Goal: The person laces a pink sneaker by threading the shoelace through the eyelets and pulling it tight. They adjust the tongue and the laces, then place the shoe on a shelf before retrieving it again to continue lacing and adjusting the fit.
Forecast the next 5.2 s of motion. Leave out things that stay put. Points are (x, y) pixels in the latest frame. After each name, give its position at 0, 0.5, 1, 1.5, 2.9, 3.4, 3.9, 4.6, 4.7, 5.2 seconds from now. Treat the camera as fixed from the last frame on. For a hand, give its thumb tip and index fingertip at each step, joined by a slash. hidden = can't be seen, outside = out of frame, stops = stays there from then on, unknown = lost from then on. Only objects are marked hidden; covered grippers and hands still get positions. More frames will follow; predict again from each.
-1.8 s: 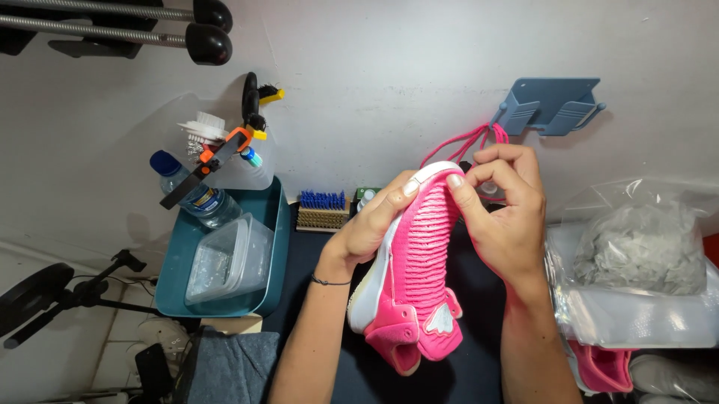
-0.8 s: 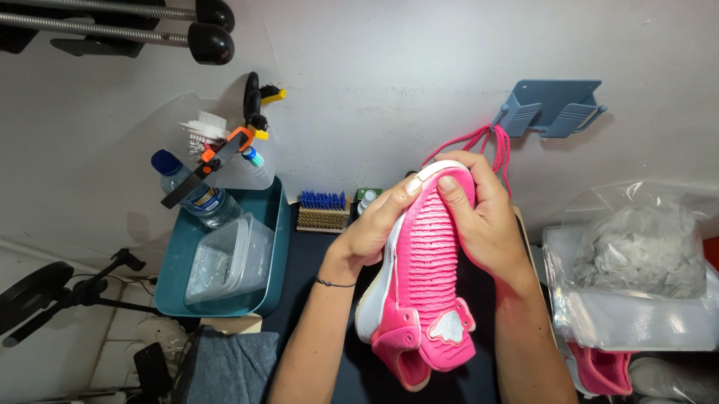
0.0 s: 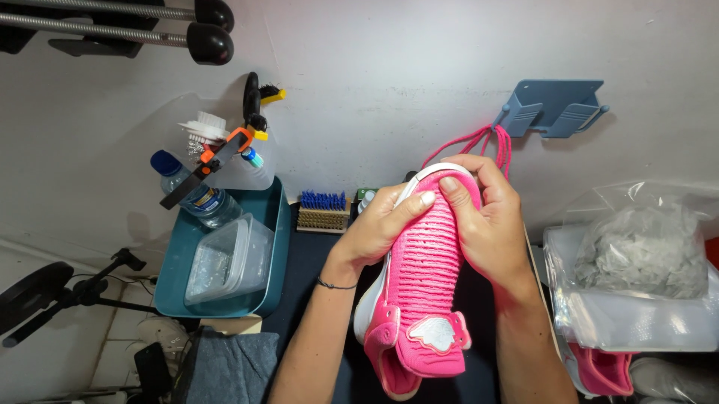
left hand: (429, 195)/(443, 204) (438, 202)/(449, 203) (424, 209)/(452, 181) (437, 209)/(458, 197) (420, 204)/(434, 201) (421, 207)/(434, 195) (431, 214)/(429, 196) (449, 225)/(443, 196) (443, 218)/(441, 198) (442, 217)/(441, 203)
right hand: (445, 176)/(443, 160) (453, 173)/(448, 159) (467, 173)/(461, 157) (437, 192)/(460, 152) (435, 201)/(447, 166) (433, 199)/(447, 165) (443, 189)/(440, 170) (440, 197)/(436, 182) (436, 197)/(432, 182) (444, 206)/(436, 197)

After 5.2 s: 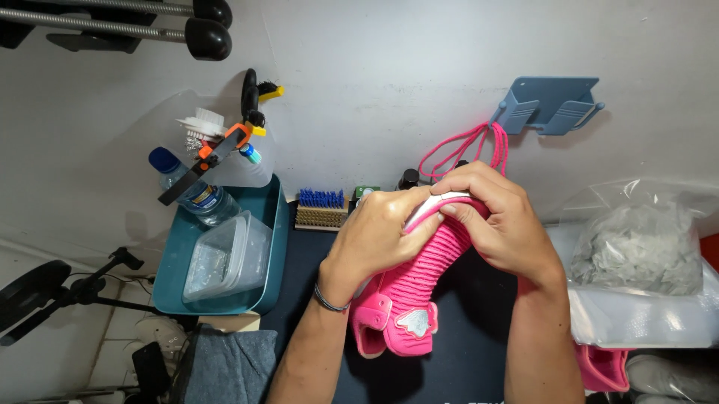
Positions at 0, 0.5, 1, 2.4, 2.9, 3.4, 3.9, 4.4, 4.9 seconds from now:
pink sneaker with white sole: (411, 274) (409, 279) (404, 277) (407, 275) (404, 276) (407, 277) (422, 271) (433, 279) (431, 283)
left hand: (441, 213)/(440, 200) (436, 218)/(422, 220) (431, 217)/(426, 206) (436, 211)/(427, 210) (434, 211)/(424, 211) (435, 211)/(425, 211) (431, 208)/(419, 190) (437, 205)/(431, 191) (428, 192)/(434, 177)
right hand: (442, 202)/(435, 193) (442, 203)/(435, 196) (436, 206)/(429, 203) (448, 202)/(442, 198) (446, 201)/(438, 196) (445, 203)/(440, 198) (448, 182)/(444, 170) (449, 187)/(437, 180) (448, 193)/(441, 168)

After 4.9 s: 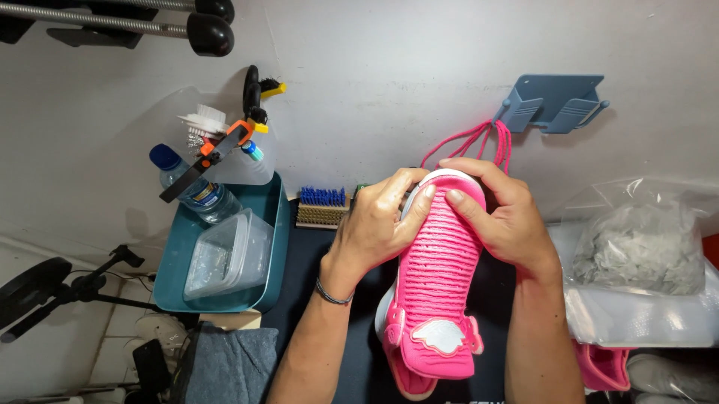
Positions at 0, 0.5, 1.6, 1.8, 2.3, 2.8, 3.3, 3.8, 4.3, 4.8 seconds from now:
pink sneaker with white sole: (434, 281) (432, 286) (435, 288) (430, 291) (427, 305) (408, 340) (402, 353) (398, 344) (397, 351) (397, 354)
left hand: (431, 190)/(437, 175) (434, 200)/(430, 184) (430, 198)/(423, 193) (429, 198)/(422, 193) (430, 201)/(423, 199) (392, 239)/(388, 244) (378, 264)/(378, 272) (362, 255)/(374, 257) (377, 255)/(387, 256) (378, 257)/(386, 257)
right hand: (451, 191)/(444, 165) (447, 192)/(444, 174) (445, 192)/(426, 178) (445, 193)/(425, 178) (442, 202)/(424, 184) (402, 239)/(398, 238) (392, 258)/(387, 261) (402, 250)/(397, 254) (395, 269)/(393, 268) (393, 294)/(389, 289)

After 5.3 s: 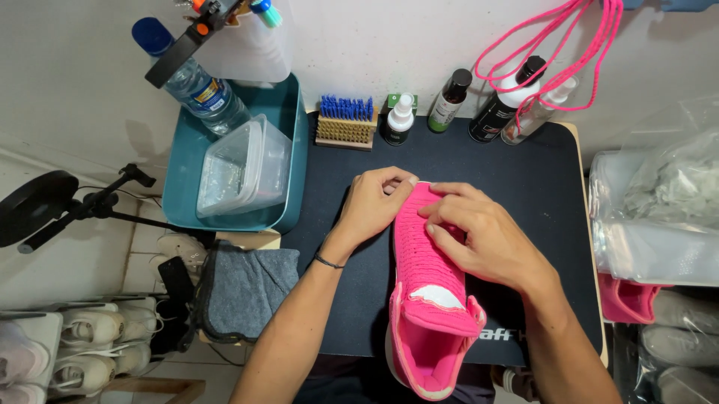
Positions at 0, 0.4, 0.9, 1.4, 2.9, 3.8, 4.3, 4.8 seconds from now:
pink sneaker with white sole: (430, 287) (430, 288) (427, 288) (417, 276) (420, 276) (433, 265) (433, 265) (434, 255)
left hand: (411, 182)/(418, 181) (412, 180)/(421, 186) (411, 177)/(438, 183) (383, 148)/(421, 170) (384, 151)/(420, 168) (402, 155)/(433, 156) (424, 171)/(441, 156) (415, 172)/(427, 163)
right hand: (430, 230)/(433, 231) (431, 361)/(418, 271) (475, 301)/(422, 271) (455, 302)/(408, 271) (431, 186)/(426, 173) (457, 161)/(437, 159) (474, 158)/(443, 162) (467, 158)/(450, 169)

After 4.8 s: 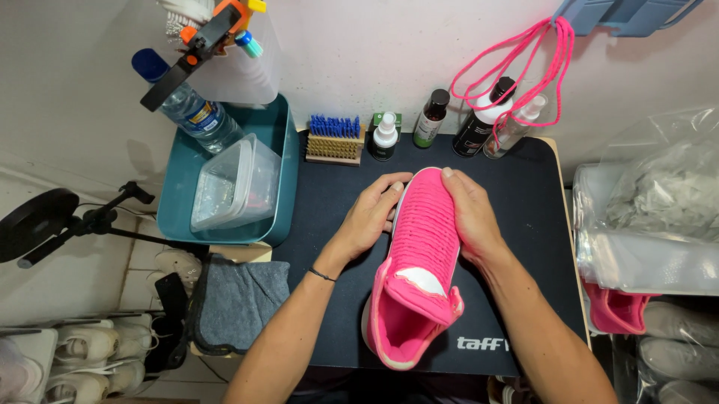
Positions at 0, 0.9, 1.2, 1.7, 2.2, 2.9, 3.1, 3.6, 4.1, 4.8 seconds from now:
pink sneaker with white sole: (418, 265) (416, 246) (413, 242) (414, 243) (415, 244) (433, 225) (446, 226) (456, 239) (434, 225) (446, 251)
left hand: (397, 185)/(410, 177) (369, 232)/(388, 209) (372, 214)/(388, 200) (374, 217)/(385, 205) (376, 219)/(396, 203) (373, 212)/(385, 206) (367, 203)/(385, 207) (474, 168)/(467, 171) (445, 160)/(451, 164) (447, 184)/(434, 219)
right hand: (446, 171)/(431, 182) (478, 181)/(475, 190) (462, 198)/(470, 209) (461, 196)/(467, 208) (470, 185)/(467, 211) (530, 194)/(491, 139) (539, 171)/(494, 144) (512, 156)/(469, 146) (482, 175)/(471, 147) (452, 183)/(479, 152)

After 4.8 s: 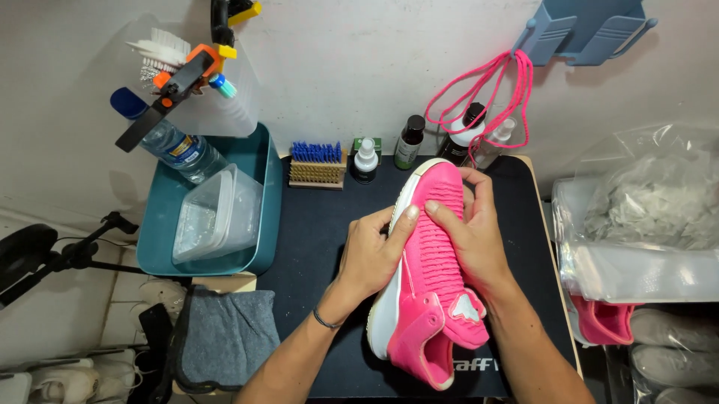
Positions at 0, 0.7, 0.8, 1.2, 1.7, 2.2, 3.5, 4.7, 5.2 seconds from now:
pink sneaker with white sole: (427, 274) (429, 281) (428, 279) (422, 279) (422, 282) (423, 284) (425, 285) (429, 260) (423, 251)
left hand: (423, 209)/(414, 243) (428, 214)/(416, 249) (424, 209)/(415, 249) (403, 210)/(411, 218) (400, 213)/(417, 209) (413, 212)/(419, 204) (421, 216)/(421, 201) (431, 231)/(429, 194) (426, 250)/(438, 219)
right hand: (429, 207)/(455, 175) (421, 193)/(440, 171) (425, 190)/(444, 170) (424, 193)/(443, 174) (424, 194)/(443, 175) (425, 196)/(443, 177) (456, 179)/(439, 180) (438, 186)/(431, 177) (439, 194)/(439, 174)

